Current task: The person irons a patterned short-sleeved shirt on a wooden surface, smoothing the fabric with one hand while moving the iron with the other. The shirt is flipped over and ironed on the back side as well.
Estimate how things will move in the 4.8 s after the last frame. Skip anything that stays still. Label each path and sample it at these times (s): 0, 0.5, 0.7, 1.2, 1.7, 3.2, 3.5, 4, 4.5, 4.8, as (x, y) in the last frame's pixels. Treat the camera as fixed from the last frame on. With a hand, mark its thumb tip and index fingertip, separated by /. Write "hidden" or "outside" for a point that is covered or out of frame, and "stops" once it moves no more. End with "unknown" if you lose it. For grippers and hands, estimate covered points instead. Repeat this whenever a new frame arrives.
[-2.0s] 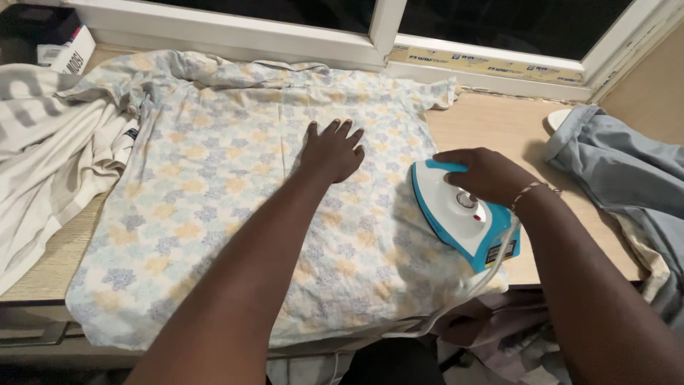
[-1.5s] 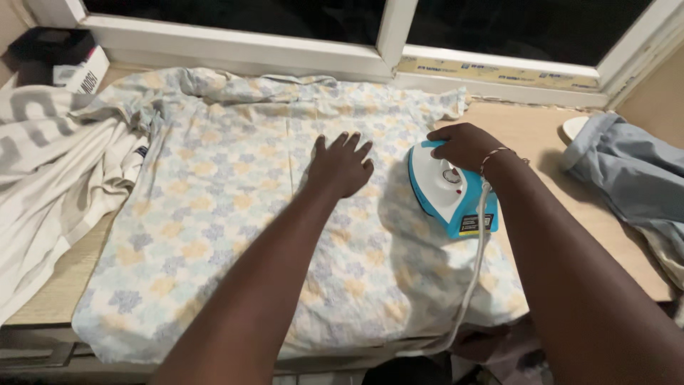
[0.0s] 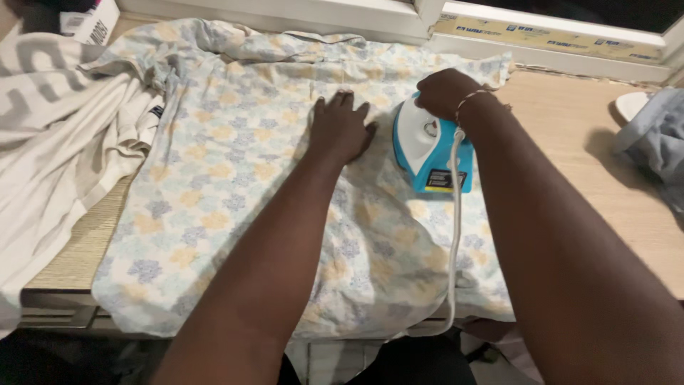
blue and white iron: (432, 144) (422, 196) (416, 176) (404, 165) (405, 190) (378, 163) (380, 169) (385, 165) (385, 165) (381, 171)
left hand: (375, 125)/(363, 104) (369, 121)/(355, 97) (361, 118)/(351, 99) (356, 118)/(347, 98) (349, 115)/(347, 99) (327, 120)/(318, 97) (327, 120)/(318, 97) (328, 83)/(324, 66) (402, 96)/(356, 94) (403, 128)/(352, 106)
right hand: (421, 103)/(427, 100) (409, 148)/(408, 129) (399, 130)/(399, 113) (382, 122)/(382, 105) (382, 143)/(384, 123) (357, 121)/(357, 105) (357, 123)/(354, 111) (400, 136)/(400, 119) (391, 158)/(393, 138) (392, 134)/(392, 125)

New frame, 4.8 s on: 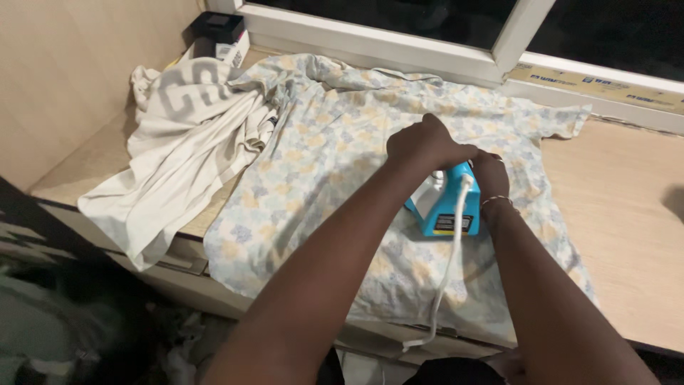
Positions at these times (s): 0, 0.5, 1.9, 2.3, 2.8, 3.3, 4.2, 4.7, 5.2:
blue and white iron: (446, 195) (365, 160) (298, 144) (290, 136) (290, 136) (290, 136) (290, 136) (302, 144) (298, 173)
floral short-sleeved shirt: (393, 195) (393, 195) (393, 195) (393, 195) (370, 175) (349, 163) (330, 171) stops
left hand: (474, 156)/(430, 134) (393, 123)/(371, 124) (319, 112)/(298, 113) (273, 102)/(280, 113) (282, 111)/(276, 107) (281, 99)/(270, 91) (280, 105)/(274, 93) (280, 97)/(275, 90) (278, 95)/(273, 88)
right hand: (460, 165)/(461, 157) (463, 160)/(454, 152) (469, 163)/(457, 154) (468, 166)/(458, 156) (412, 121)/(418, 107) (363, 119)/(372, 99) (285, 64)/(309, 75) (281, 129)/(282, 95) (278, 152)/(272, 124)

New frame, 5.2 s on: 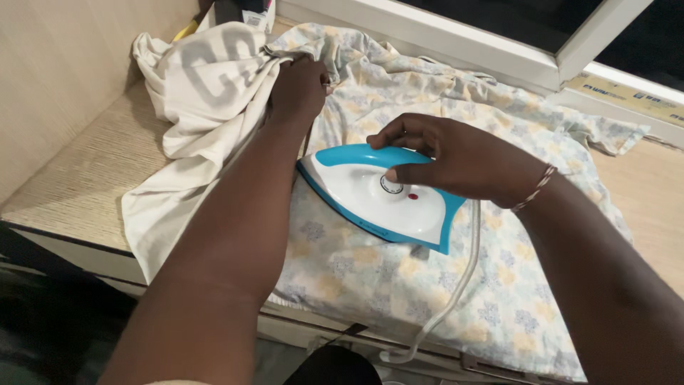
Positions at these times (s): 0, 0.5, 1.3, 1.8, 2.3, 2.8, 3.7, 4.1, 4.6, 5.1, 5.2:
blue and white iron: (385, 195) (395, 177) (419, 173) (427, 172) (457, 172) (460, 193) (528, 190) (526, 186) (547, 201) (567, 206) (575, 218)
left hand: (329, 88)/(324, 80) (325, 88)/(321, 82) (325, 74)/(328, 58) (371, 117)/(368, 104) (368, 116)/(365, 98) (367, 117)/(363, 97) (364, 114)/(362, 93) (453, 120)/(453, 108) (480, 154)/(483, 138) stops
right hand: (391, 180)/(375, 141) (395, 156)/(388, 126) (414, 140)/(419, 117) (426, 137)/(431, 118) (457, 136)/(462, 118) (467, 157)/(470, 136) (537, 158)/(540, 139) (535, 155)/(536, 136) (561, 170)/(563, 152) (583, 179)/(587, 161) (593, 187)/(596, 170)

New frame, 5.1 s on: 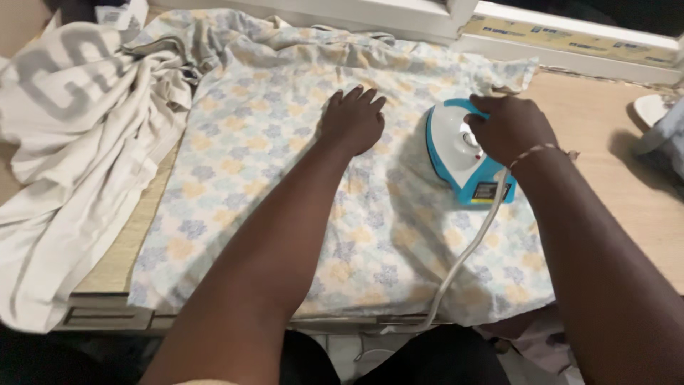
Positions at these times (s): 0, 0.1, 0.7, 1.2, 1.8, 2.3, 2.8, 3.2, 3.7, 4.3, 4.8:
blue and white iron: (468, 151) (476, 160) (504, 167) (518, 176) (552, 234) (547, 227) (547, 227) (547, 227) (547, 227) (521, 177) (526, 169)
floral short-sleeved shirt: (344, 171) (344, 171) (344, 171) (344, 171) (344, 171) (344, 171) (340, 175) (326, 146) (322, 131) (335, 131) (335, 131)
left hand: (379, 116)/(381, 98) (378, 115)/(381, 97) (378, 116)/(380, 98) (377, 117)/(379, 98) (374, 116)/(377, 98) (376, 117)/(372, 95) (379, 115)/(371, 88) (366, 89)/(361, 63) (360, 80)/(358, 61) (460, 148)/(465, 131) (462, 147)/(462, 124)
right hand: (469, 120)/(473, 102) (477, 127)/(481, 109) (505, 137)/(510, 117) (524, 148)/(527, 129) (560, 206)/(566, 178) (568, 163)/(560, 151) (488, 131)/(469, 116) (474, 102)/(458, 88) (480, 81)/(469, 70) (522, 148)/(521, 122) (519, 142)/(517, 118)

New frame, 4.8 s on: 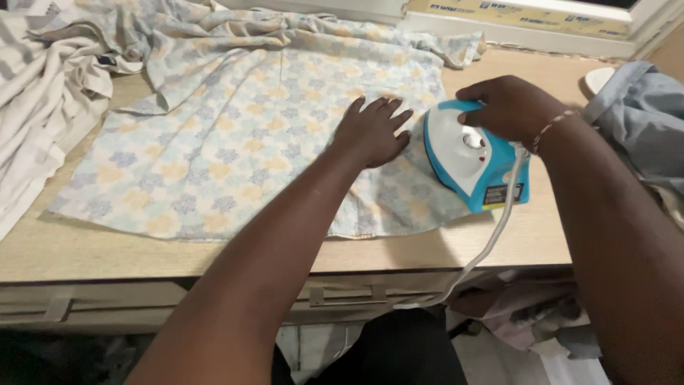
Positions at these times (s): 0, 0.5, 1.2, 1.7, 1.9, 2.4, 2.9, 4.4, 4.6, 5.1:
blue and white iron: (476, 155) (471, 195) (451, 204) (423, 173) (420, 172) (421, 208) (411, 188) outside hidden hidden
floral short-sleeved shirt: (280, 120) (280, 120) (280, 120) (280, 120) (280, 120) (280, 120) (280, 120) (280, 120) (280, 120) (279, 142)
left hand: (408, 134)/(410, 110) (401, 139)/(402, 119) (367, 170)/(363, 135) (367, 168)/(362, 133) (366, 161)/(361, 133) (341, 158)/(335, 134) (319, 170)/(311, 136) (350, 170)/(323, 178) (271, 137)/(252, 125) (226, 192)/(212, 150)
right hand: (460, 125)/(459, 100) (461, 168)/(460, 137) (441, 177)/(443, 145) (410, 144)/(414, 116) (410, 142)/(414, 114) (410, 179)/(415, 149) (450, 134)/(436, 119) (432, 163)/(421, 143) (442, 165)/(429, 143) (440, 155)/(430, 135)

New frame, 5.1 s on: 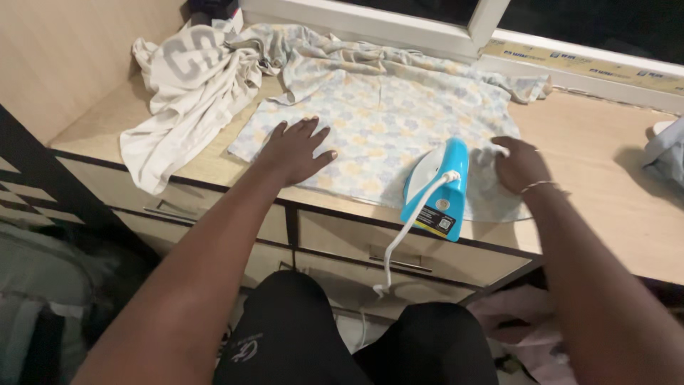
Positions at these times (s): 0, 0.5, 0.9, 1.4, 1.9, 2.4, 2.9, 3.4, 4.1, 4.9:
blue and white iron: (438, 188) (438, 188) (427, 191) (406, 191) (387, 189) (374, 167) (348, 163) (295, 142) (288, 137) (293, 118)
left hand: (334, 153)/(326, 125) (480, 126)/(441, 138) (462, 161)/(441, 159) (432, 165)/(422, 147) (415, 166)/(410, 136) (404, 145)/(391, 128) (369, 142)/(355, 130) (312, 120)/(292, 115) (248, 129)/(248, 117) (245, 135)/(239, 114)
right hand: (500, 157)/(492, 142) (483, 162)/(481, 145) (485, 160)/(481, 143) (481, 158)/(480, 143) (480, 158)/(479, 143) (479, 158)/(478, 143) (481, 157)/(480, 142) (480, 159)/(478, 143) (439, 132)/(446, 122) (278, 92)/(295, 75)

